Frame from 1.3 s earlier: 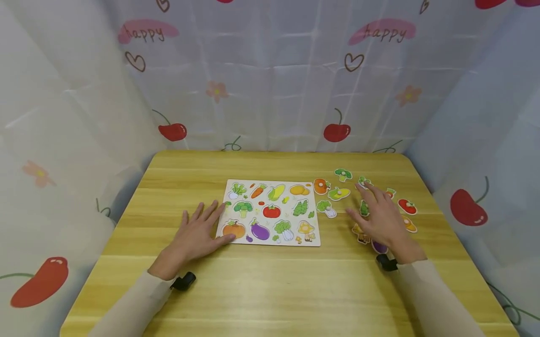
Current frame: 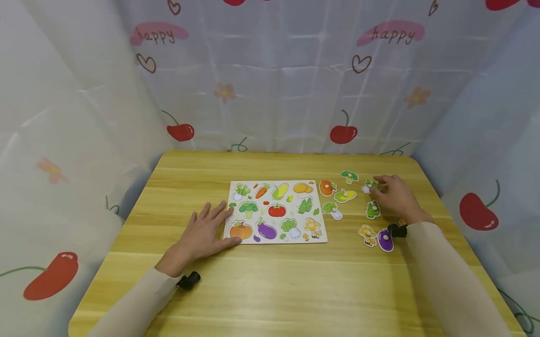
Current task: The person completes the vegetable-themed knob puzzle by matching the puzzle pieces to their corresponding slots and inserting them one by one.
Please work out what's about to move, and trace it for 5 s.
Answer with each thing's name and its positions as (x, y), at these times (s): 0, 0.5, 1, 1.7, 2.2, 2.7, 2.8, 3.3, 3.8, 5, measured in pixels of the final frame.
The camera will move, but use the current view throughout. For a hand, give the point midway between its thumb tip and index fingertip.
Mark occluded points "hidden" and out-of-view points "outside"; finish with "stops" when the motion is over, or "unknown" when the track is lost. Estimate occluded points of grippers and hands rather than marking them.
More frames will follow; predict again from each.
white radish puzzle piece: (370, 186) (367, 187) (367, 187) (352, 182) (329, 182) (302, 180) (296, 180) (265, 187) (251, 191) (241, 192)
right hand: (374, 184) (370, 185) (369, 185) (355, 180) (334, 180) (305, 179) (299, 180) (267, 187) (252, 190) (242, 192)

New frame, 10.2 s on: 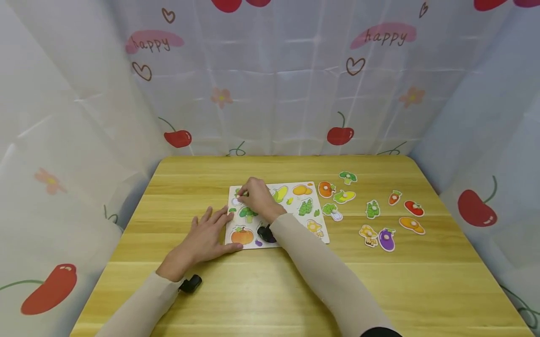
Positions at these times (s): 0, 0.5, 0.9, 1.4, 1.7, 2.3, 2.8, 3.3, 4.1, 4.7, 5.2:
orange carrot puzzle piece: (395, 198) (395, 198) (395, 198) (395, 198) (395, 198) (395, 198) (394, 198) (394, 198) (381, 191) (374, 193) (369, 191)
right hand: (240, 198) (243, 199) (255, 198) (277, 190) (289, 189) (333, 185) (382, 185) (398, 194) (386, 189) (376, 193) (374, 190)

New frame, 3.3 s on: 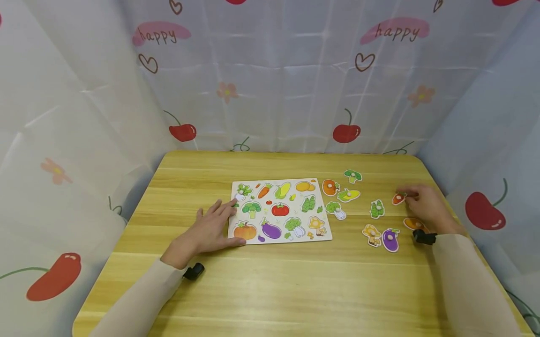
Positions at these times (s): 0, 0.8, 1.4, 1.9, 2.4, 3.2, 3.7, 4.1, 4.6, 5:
orange carrot puzzle piece: (399, 198) (387, 191) (379, 192) (374, 191) (356, 183) (329, 184) (307, 183) (290, 183) (271, 188) (265, 191)
right hand: (404, 194) (391, 189) (381, 192) (379, 189) (363, 183) (336, 181) (313, 182) (293, 182) (275, 185) (268, 187)

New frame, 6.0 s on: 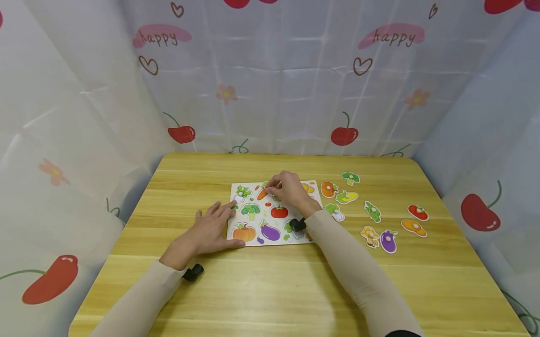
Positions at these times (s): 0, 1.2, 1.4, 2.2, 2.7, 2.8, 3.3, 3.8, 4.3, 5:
right hand: (268, 190) (263, 194) (263, 195) (264, 196) (280, 184) (284, 183) (302, 183) (330, 187) (346, 194) (347, 198)

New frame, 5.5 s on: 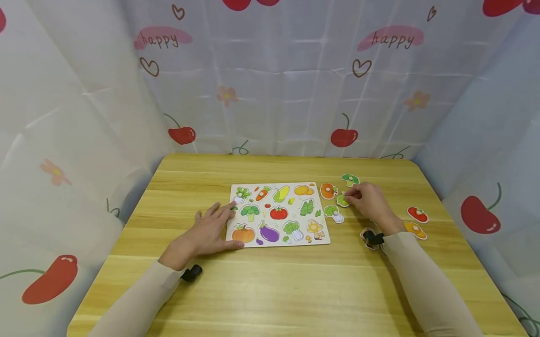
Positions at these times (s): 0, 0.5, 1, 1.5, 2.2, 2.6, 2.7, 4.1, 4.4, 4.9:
yellow corn puzzle piece: (344, 199) (342, 196) (340, 194) (331, 194) (312, 191) (300, 191) (296, 191) (280, 194) stops
right hand: (347, 198) (345, 195) (342, 193) (334, 192) (316, 190) (303, 190) (298, 190) (282, 194) stops

